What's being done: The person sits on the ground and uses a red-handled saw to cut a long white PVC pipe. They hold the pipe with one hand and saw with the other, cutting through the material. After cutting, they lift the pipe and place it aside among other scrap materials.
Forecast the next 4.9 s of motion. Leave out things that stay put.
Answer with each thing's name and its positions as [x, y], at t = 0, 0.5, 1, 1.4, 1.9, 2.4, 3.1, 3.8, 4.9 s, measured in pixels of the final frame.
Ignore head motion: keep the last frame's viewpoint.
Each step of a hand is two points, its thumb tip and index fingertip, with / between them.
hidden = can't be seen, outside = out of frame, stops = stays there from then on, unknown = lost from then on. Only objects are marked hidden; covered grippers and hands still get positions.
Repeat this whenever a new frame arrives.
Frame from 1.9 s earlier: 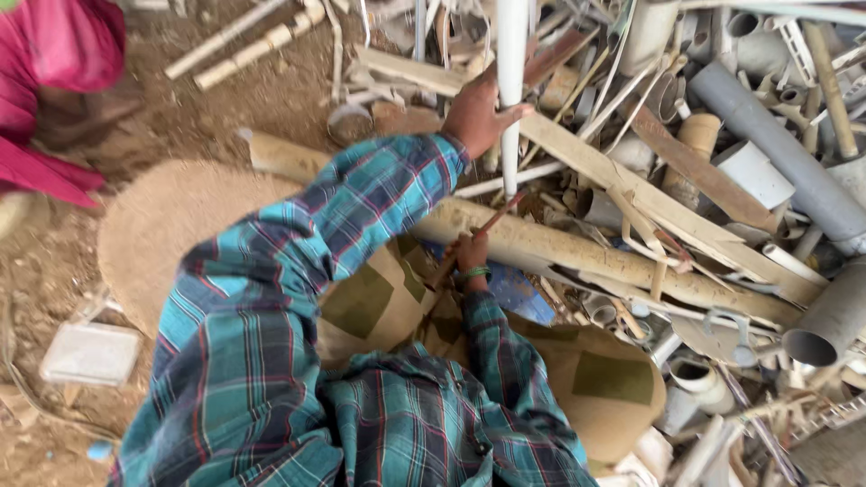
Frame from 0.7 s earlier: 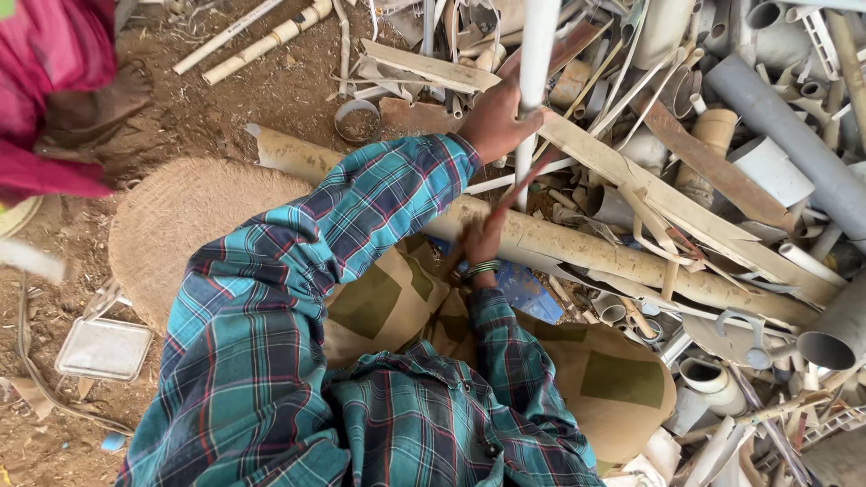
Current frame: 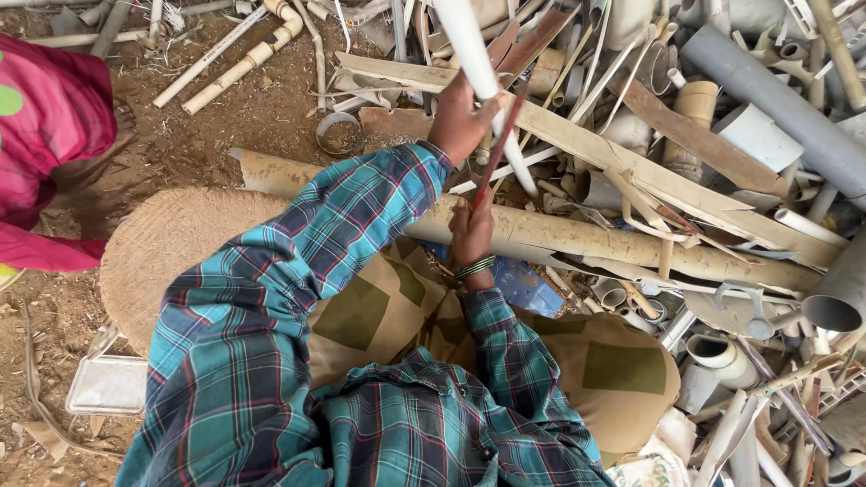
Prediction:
long white PVC pipe: [476, 65] [500, 69] [488, 66] [497, 59] [492, 51] [490, 53] [504, 53] [490, 27] outside
red-handled saw: [490, 165] [509, 179] [503, 200] [499, 186] [486, 219] [485, 223] [496, 165] [501, 207] [500, 182]
left hand: [497, 99]/[492, 81] [514, 121]/[515, 108] [514, 128]/[520, 111] [521, 94]/[514, 76] [508, 89]/[503, 55] [513, 95]/[505, 53] [519, 91]/[505, 61] [518, 87]/[516, 61] [524, 104]/[522, 73]
right hand: [466, 208]/[474, 200] [478, 207]/[491, 193] [478, 205]/[492, 193] [467, 210]/[484, 194] [466, 214]/[485, 201] [463, 219]/[473, 212] [465, 207]/[482, 187] [477, 212]/[487, 201] [471, 203]/[488, 188]

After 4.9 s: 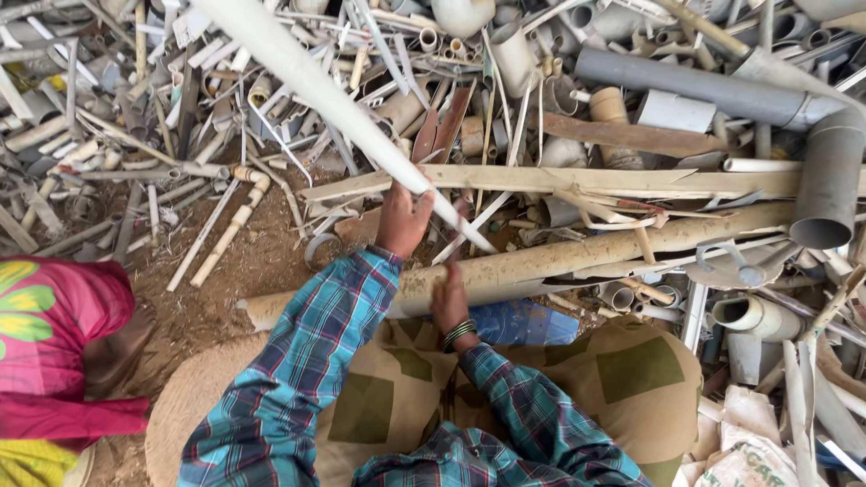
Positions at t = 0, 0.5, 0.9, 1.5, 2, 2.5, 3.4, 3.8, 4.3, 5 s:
long white PVC pipe: [341, 111] [340, 109] [347, 127] [376, 142] [387, 144] [382, 135] [360, 170] [383, 170] [382, 174] [375, 160]
red-handled saw: [455, 254] [464, 279] [463, 269] [463, 254] [461, 222] [480, 239] [484, 249] [494, 261] [499, 264] [461, 235]
left hand: [430, 191]/[418, 171] [428, 190]/[416, 171] [427, 193]/[412, 174] [441, 196]/[430, 181] [440, 196]/[431, 181] [445, 199]/[432, 184] [435, 199]/[424, 195] [426, 200]/[416, 183] [421, 188]/[409, 186] [421, 184]/[403, 172]
right hand: [438, 282]/[448, 263] [441, 286]/[449, 270] [442, 289]/[449, 270] [450, 279]/[456, 261] [455, 262]/[460, 250] [472, 261]/[474, 246] [473, 269]/[475, 254] [469, 273]/[474, 257] [474, 272]/[483, 259] [471, 273]/[476, 267]

